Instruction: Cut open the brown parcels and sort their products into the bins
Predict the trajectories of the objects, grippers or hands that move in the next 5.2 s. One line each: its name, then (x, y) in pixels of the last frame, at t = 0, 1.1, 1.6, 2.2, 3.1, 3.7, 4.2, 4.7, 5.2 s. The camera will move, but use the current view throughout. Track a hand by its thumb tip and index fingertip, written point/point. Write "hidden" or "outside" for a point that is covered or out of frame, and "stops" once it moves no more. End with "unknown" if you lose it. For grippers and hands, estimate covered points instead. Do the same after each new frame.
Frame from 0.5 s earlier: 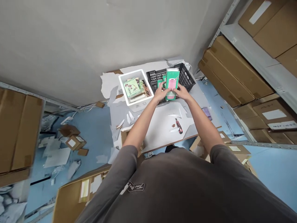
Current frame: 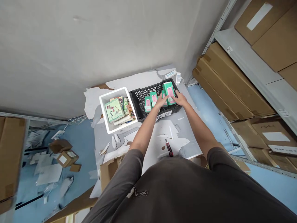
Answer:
small open cardboard box: (110, 172) (116, 181) (127, 167) (154, 165) outside outside hidden hidden hidden
taped brown parcel: (79, 219) (79, 219) (79, 219) (79, 219) (79, 219) (79, 219) (79, 219) (79, 219) (83, 213)
left hand: (169, 95)/(164, 92) (106, 186)/(105, 176) (120, 191)/(122, 188) (145, 191)/(147, 191) outside (183, 206)/(180, 195) outside outside (90, 211)/(78, 217)
right hand: (169, 97)/(172, 90) (103, 181)/(101, 167) (133, 189)/(132, 179) (159, 189)/(161, 184) outside (207, 196)/(212, 184) outside outside (90, 212)/(77, 211)

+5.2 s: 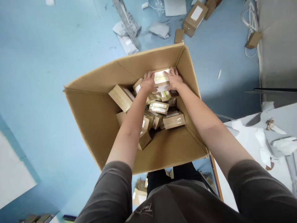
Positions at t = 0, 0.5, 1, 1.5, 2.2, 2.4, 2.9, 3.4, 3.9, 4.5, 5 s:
taped brown parcel: (161, 79) (163, 91) (176, 137) (271, 212) (250, 187) (253, 190) (268, 205) (268, 199) (269, 211) (254, 196) (257, 197)
left hand: (161, 89)/(154, 72) (159, 100)/(157, 82) (154, 147)/(168, 121) (243, 208)/outside (231, 195)/(249, 183) (228, 187)/(246, 186) (254, 202)/(266, 197) (279, 199)/(283, 186) (272, 214)/(285, 208) (237, 194)/(254, 189) (236, 197)/(247, 194)
right hand: (161, 89)/(162, 70) (169, 100)/(165, 80) (184, 144)/(199, 115) (245, 206)/outside (252, 191)/(262, 182) (240, 197)/(257, 191) (257, 215)/(271, 208) (276, 213)/(284, 204) (270, 219)/(282, 211) (245, 206)/(260, 201) (237, 206)/(253, 199)

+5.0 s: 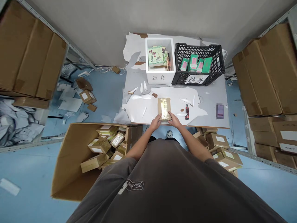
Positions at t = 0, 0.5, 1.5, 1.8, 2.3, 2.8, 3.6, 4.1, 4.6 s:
red and black utility knife: (187, 112) (187, 112) (187, 112) (187, 112) (188, 112) (187, 107) (167, 104) hidden hidden
left hand: (161, 121)/(162, 113) (161, 101)/(162, 99) (160, 105)/(158, 98) (160, 109)/(159, 101) (157, 116)/(159, 100) (163, 119)/(159, 104) (169, 115)/(164, 104) (166, 116)/(163, 104) (166, 116)/(163, 104)
right hand: (169, 121)/(167, 111) (164, 103)/(166, 104) (167, 103)/(165, 98) (167, 105)/(168, 98) (188, 110)/(190, 105) (186, 108)/(188, 107) (165, 105)/(166, 103) (166, 112)/(167, 109) (175, 124)/(176, 121)

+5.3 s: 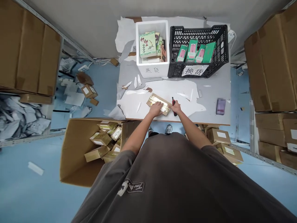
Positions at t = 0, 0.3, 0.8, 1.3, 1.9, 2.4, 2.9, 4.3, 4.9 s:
taped brown parcel: (159, 104) (158, 104) (159, 105) (158, 106) (158, 108) (159, 108) (158, 108) (148, 106) (148, 108)
red and black utility knife: (174, 106) (174, 106) (176, 114) (180, 120) (176, 113) (178, 106) (176, 111) (162, 94) (166, 110)
left hand: (162, 113)/(163, 104) (161, 112)/(163, 107) (161, 114)/(163, 101) (163, 116)/(164, 105) (164, 109)/(164, 101) (163, 109)/(164, 102) (162, 108)/(161, 102) (155, 111)/(152, 104) (152, 116)/(154, 109)
right hand: (167, 106)/(173, 104) (168, 105)/(172, 103) (172, 112)/(171, 113) (173, 116)/(174, 118) (173, 113)/(173, 112) (176, 107)/(176, 106) (168, 110)/(173, 110) (156, 99)/(161, 95) (162, 111)/(165, 112)

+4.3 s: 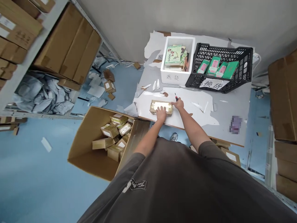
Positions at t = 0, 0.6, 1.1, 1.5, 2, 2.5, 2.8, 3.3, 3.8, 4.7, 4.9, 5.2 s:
red and black utility knife: (177, 99) (179, 115) (181, 119) (178, 120) (177, 121) (181, 122) (178, 118) (177, 116) (179, 113) (178, 104) (178, 112) (177, 115)
left hand: (167, 114)/(165, 107) (163, 118)/(166, 112) (163, 117)/(167, 111) (162, 118)/(166, 112) (163, 118)/(166, 114) (165, 113)/(166, 104) (166, 111)/(166, 104) (166, 110)/(166, 105) (165, 111)/(165, 106) (169, 117)/(163, 108) (171, 120)/(163, 108) (165, 115)/(159, 106)
right hand: (170, 103)/(176, 101) (175, 115)/(177, 117) (172, 115)/(176, 116) (170, 115)/(175, 117) (169, 118)/(174, 119) (178, 117)/(178, 121) (176, 116)/(177, 117) (175, 116)/(176, 116) (177, 114)/(178, 113) (171, 101)/(177, 101) (172, 106)/(177, 108) (171, 111)/(175, 112)

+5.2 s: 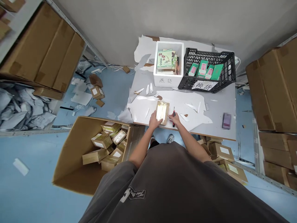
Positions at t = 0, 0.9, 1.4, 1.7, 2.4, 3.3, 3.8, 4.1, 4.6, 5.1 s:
red and black utility knife: (174, 117) (166, 118) (169, 119) (167, 123) (167, 119) hidden hidden hidden (176, 116) hidden
left hand: (163, 119)/(155, 110) (155, 118)/(158, 117) (150, 117)/(149, 116) (158, 120)/(153, 112) (155, 117)/(154, 116) (161, 118)/(156, 103) (161, 117)/(156, 104) (161, 118)/(156, 103) (164, 119)/(155, 108) (166, 123)/(168, 116)
right hand: (168, 114)/(172, 115) (161, 114)/(162, 113) (165, 115)/(166, 115) (164, 117)/(165, 119) (161, 115)/(161, 115) unknown

